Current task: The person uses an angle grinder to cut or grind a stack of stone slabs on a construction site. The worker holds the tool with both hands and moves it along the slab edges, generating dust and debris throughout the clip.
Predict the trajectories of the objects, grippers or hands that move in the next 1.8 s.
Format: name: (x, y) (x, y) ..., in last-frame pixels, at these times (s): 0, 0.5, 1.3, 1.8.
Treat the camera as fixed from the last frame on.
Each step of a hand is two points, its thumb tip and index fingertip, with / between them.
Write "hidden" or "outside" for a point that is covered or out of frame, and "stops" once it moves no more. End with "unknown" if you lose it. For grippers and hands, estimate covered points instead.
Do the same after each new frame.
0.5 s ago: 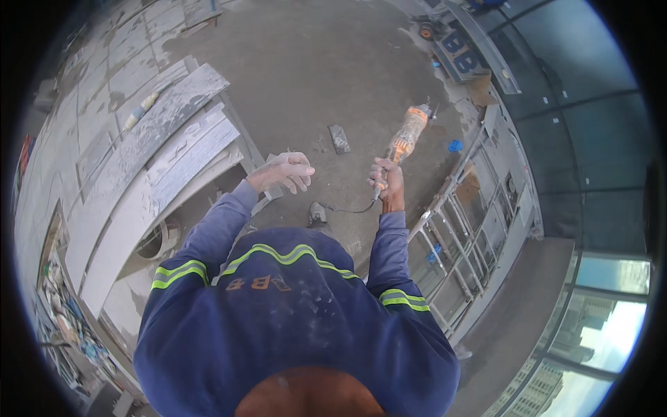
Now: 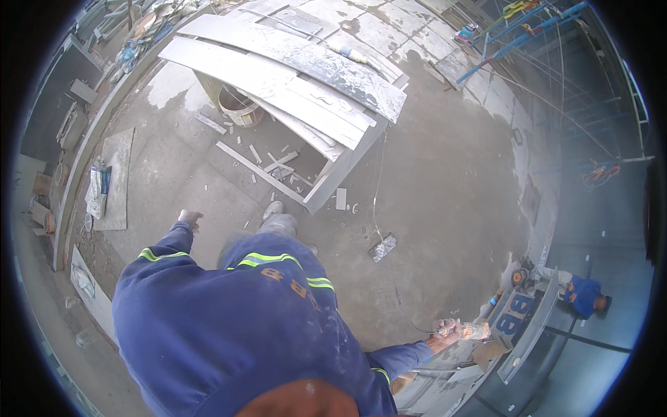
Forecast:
orange angle grinder: (465, 330) (489, 327) (479, 308) (490, 310)
left hand: (203, 213)/(198, 216) (262, 218)/(259, 222) (254, 219)/(253, 221) (270, 213)/(268, 219)
right hand: (460, 320)/(457, 324) (485, 313)/(481, 318) (479, 301)/(478, 303) (486, 299)/(486, 301)

